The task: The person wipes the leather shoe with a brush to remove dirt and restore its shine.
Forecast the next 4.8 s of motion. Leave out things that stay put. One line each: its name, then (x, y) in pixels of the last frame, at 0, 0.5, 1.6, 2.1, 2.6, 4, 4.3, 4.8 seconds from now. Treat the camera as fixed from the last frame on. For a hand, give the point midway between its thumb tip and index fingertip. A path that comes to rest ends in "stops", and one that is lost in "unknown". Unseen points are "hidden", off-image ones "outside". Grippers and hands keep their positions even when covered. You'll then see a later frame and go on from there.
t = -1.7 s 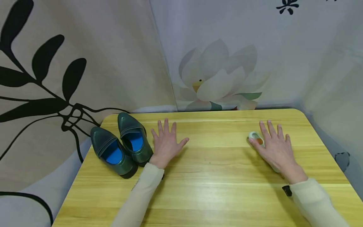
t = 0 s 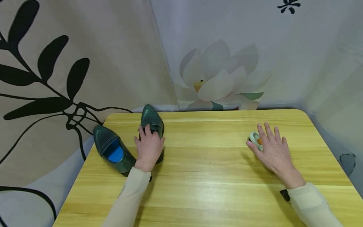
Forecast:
green leather loafer: (152, 129) (169, 132) (218, 137) (217, 140) (218, 141) (219, 139) (225, 134) (232, 135)
pale green shoe brush with orange button: (259, 143) (259, 143) (259, 143) (259, 143) (259, 143) (275, 141) (282, 137) (285, 134)
left hand: (156, 137) (161, 132) (199, 134) (198, 138) (200, 132) (201, 132) (207, 129) (216, 128)

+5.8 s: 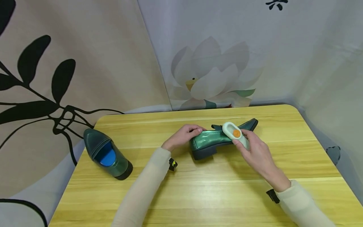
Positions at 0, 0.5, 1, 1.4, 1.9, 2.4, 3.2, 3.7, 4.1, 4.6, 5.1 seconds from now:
pale green shoe brush with orange button: (241, 139) (213, 150) (212, 150) (228, 139) (237, 137) (229, 143) (233, 141) (237, 137) (237, 140) (258, 124) (246, 138)
left hand: (201, 131) (200, 131) (201, 131) (200, 130) (203, 134) (194, 132) (197, 132) stops
right hand: (234, 136) (206, 148) (206, 147) (222, 137) (230, 134) (222, 140) (226, 139) (231, 135) (231, 137) (251, 128) (240, 136)

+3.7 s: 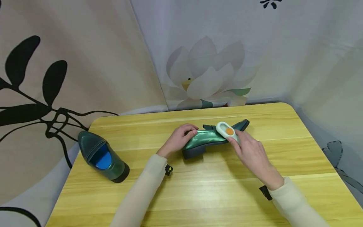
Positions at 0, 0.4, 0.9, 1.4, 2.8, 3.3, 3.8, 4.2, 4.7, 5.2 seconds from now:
green leather loafer: (214, 137) (214, 137) (214, 137) (214, 137) (214, 137) (214, 137) (223, 132) stops
pale green shoe brush with orange button: (234, 137) (233, 139) (254, 123) (243, 137) (260, 125) (247, 130) (248, 130) (247, 131) (224, 140) (226, 140)
left hand: (194, 133) (195, 132) (194, 132) (194, 132) (194, 131) (194, 133) (204, 130) (202, 130) (198, 131) (198, 131)
right hand: (227, 135) (227, 137) (247, 127) (236, 135) (253, 124) (242, 128) (242, 128) (241, 129) (218, 138) (219, 140)

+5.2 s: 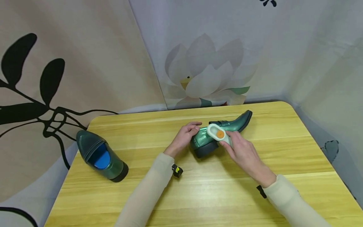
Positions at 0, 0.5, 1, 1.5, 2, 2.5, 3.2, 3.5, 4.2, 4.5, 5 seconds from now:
pale green shoe brush with orange button: (225, 139) (220, 145) (214, 144) (217, 141) (230, 137) (243, 129) (208, 153) (225, 147) (237, 142) (221, 145) (233, 141)
right hand: (218, 139) (214, 144) (210, 143) (213, 139) (225, 135) (237, 128) (203, 152) (219, 146) (230, 142) (215, 144) (227, 140)

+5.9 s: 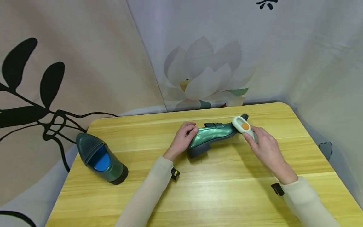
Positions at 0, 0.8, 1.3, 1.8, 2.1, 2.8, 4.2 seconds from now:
green leather loafer: (217, 132) (210, 137) stops
pale green shoe brush with orange button: (249, 132) (239, 144) (252, 130) (241, 140) (245, 135) (240, 142) (258, 122)
left hand: (195, 130) (188, 134) (189, 134) stops
right hand: (243, 130) (232, 142) (245, 129) (234, 137) (238, 132) (234, 138) (251, 120)

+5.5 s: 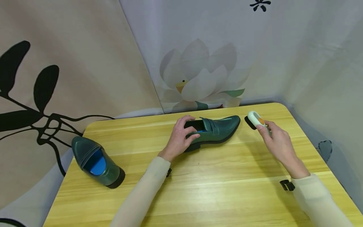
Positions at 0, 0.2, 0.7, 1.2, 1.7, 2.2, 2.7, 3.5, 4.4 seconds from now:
green leather loafer: (210, 131) (211, 132) (210, 134) (210, 135) (209, 137) stops
pale green shoe brush with orange button: (263, 126) (263, 126) (259, 126) (250, 132) (242, 139) (220, 138) (217, 131) (216, 129) (218, 124)
left hand: (195, 135) (195, 137) (192, 144) (195, 132) (194, 137) stops
right hand: (258, 123) (257, 124) (253, 124) (244, 129) (232, 138) (213, 137) (211, 131) (210, 128) (212, 124)

